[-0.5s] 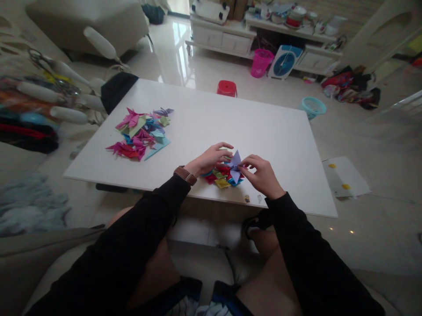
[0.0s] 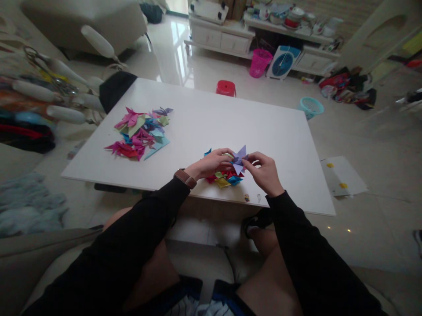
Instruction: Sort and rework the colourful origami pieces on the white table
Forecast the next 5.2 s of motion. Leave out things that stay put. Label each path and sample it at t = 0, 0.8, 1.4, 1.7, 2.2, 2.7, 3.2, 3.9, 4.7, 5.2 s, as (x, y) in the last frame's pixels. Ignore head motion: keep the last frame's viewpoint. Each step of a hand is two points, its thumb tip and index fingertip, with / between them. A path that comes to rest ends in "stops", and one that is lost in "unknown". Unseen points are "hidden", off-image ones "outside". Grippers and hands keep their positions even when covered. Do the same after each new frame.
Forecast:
lavender paper crane: (239, 161) (240, 161) (241, 164) (241, 162) (240, 165) (236, 158) (238, 156) (239, 154) (245, 150) (246, 151)
left hand: (236, 160)/(234, 156) (238, 160)/(236, 161) (240, 166)/(239, 167) (240, 164)/(238, 166) (239, 164)/(237, 158) (232, 153)/(233, 151) (233, 157)/(235, 152) (234, 154)/(236, 151) (237, 163)/(245, 157) (237, 164)/(235, 151)
right hand: (242, 160)/(244, 162) (248, 153)/(248, 154) (242, 158)/(247, 156) (241, 159)/(247, 155) (240, 160)/(246, 155) (246, 161)/(248, 154) (239, 160)/(246, 154) (245, 155)/(249, 158) (242, 156)/(243, 160) (245, 156)/(245, 157)

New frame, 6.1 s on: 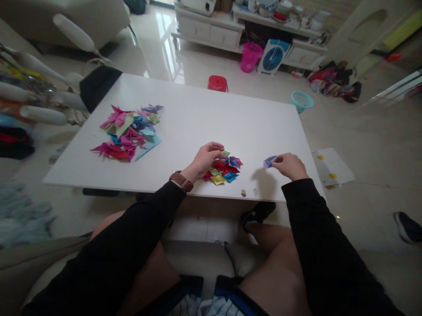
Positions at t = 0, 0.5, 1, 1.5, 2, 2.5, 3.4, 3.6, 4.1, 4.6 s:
lavender paper crane: (270, 162) (272, 171) stops
red paper crane: (116, 154) (116, 154) (116, 154) (116, 154) (116, 154) (148, 150) (221, 142) (227, 149) (227, 154) (226, 156)
left hand: (224, 155)/(222, 149) (220, 152)/(219, 147) (215, 149)/(216, 144) (186, 143)/(184, 139) (152, 161)/(140, 158) (144, 152)/(127, 148) (209, 170)/(223, 151) (215, 177)/(229, 160) (215, 178)/(230, 162) (215, 166)/(217, 165)
right hand: (273, 163)/(273, 164) (277, 170)/(277, 168) (288, 148)/(292, 146) (266, 147)/(269, 141) (253, 146)/(255, 141) (251, 147)/(252, 144) (231, 150)/(231, 152) (238, 145)/(239, 146) (234, 150)/(239, 147) (232, 151)/(234, 153)

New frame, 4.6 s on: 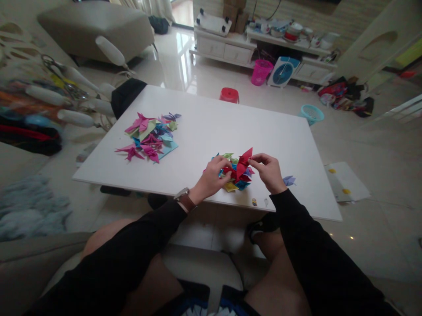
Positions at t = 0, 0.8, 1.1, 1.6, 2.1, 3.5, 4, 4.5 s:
red paper crane: (243, 164) (236, 170) (254, 164) (299, 165) (282, 173) hidden hidden (292, 174)
magenta paper crane: (151, 154) (151, 154) (151, 154) (151, 154) (151, 154) (150, 153) (185, 162) (229, 172)
left hand: (230, 173)/(232, 172) (229, 170)/(231, 168) (229, 168)/(230, 163) (227, 168)/(230, 164) (227, 168)/(232, 163) (165, 164)/(158, 161) unknown
right hand: (247, 160)/(249, 161) (238, 168)/(240, 169) (258, 161)/(259, 162) (307, 166)/(307, 166) (290, 172)/(290, 172) (268, 162)/(268, 161) (265, 163)/(264, 163) (239, 171)/(238, 172)

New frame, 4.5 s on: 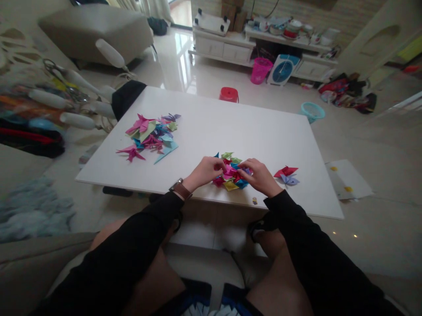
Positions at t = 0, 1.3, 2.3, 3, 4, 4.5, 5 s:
magenta paper crane: (228, 171) (256, 164) (300, 176) stops
magenta paper crane: (132, 153) (132, 153) (132, 153) (132, 153) (190, 157) (226, 160) (233, 170)
left hand: (220, 171)/(225, 172) (224, 171)/(229, 173) (223, 169)/(229, 171) (209, 161)/(211, 156) (153, 147)/(141, 145) (223, 168)/(226, 166) (232, 177)/(233, 176)
right hand: (238, 170)/(238, 171) (262, 163)/(260, 164) (308, 172)/(310, 174) (272, 158)/(273, 157) (257, 162)/(257, 163) (239, 167)/(238, 168) (236, 172)/(234, 175)

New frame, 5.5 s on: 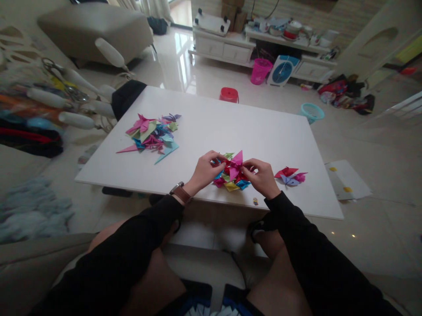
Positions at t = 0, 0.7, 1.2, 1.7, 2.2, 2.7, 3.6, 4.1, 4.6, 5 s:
magenta paper crane: (235, 166) (233, 169) (235, 169) (238, 170) (313, 176) (308, 187) stops
light pink paper crane: hidden hidden hidden hidden hidden hidden (153, 144) (153, 144) (162, 143) (219, 156)
left hand: (224, 163)/(227, 162) (228, 167)/(230, 167) (229, 167)/(230, 168) (229, 168)/(231, 167) (228, 162)/(230, 159) (228, 159)/(230, 157) (205, 153)/(205, 148) (166, 153)/(162, 149) (173, 152)/(171, 149) (212, 161)/(217, 163)
right hand: (241, 167)/(240, 170) (239, 169)/(239, 172) (240, 169)/(239, 172) (242, 170)/(241, 172) (313, 178)/(315, 179) (309, 188)/(313, 191) (308, 181)/(313, 177) (277, 170)/(277, 165) (269, 168)/(269, 166) (250, 169)/(248, 171)

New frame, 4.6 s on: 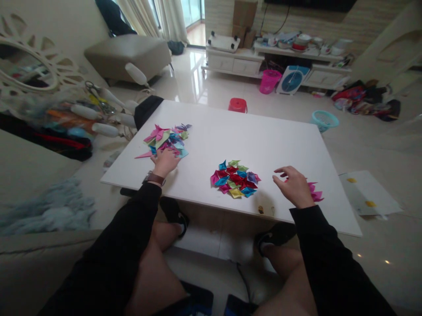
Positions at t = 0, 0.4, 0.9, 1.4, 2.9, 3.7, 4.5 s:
light pink paper crane: (173, 150) (223, 163) (237, 177) (241, 172) (233, 179) (233, 173) (249, 171)
left hand: (182, 158)/(181, 156) (218, 168)/(222, 169) (234, 184)/(238, 188) (231, 171)/(229, 170) (238, 176)/(235, 176) (233, 171)/(232, 171) (230, 178)/(228, 163)
right hand: (274, 176)/(274, 174) (254, 177)/(252, 178) (240, 182)/(240, 186) (245, 171)/(247, 175) (241, 183)/(238, 183) (247, 177)/(245, 171) (254, 174)/(258, 166)

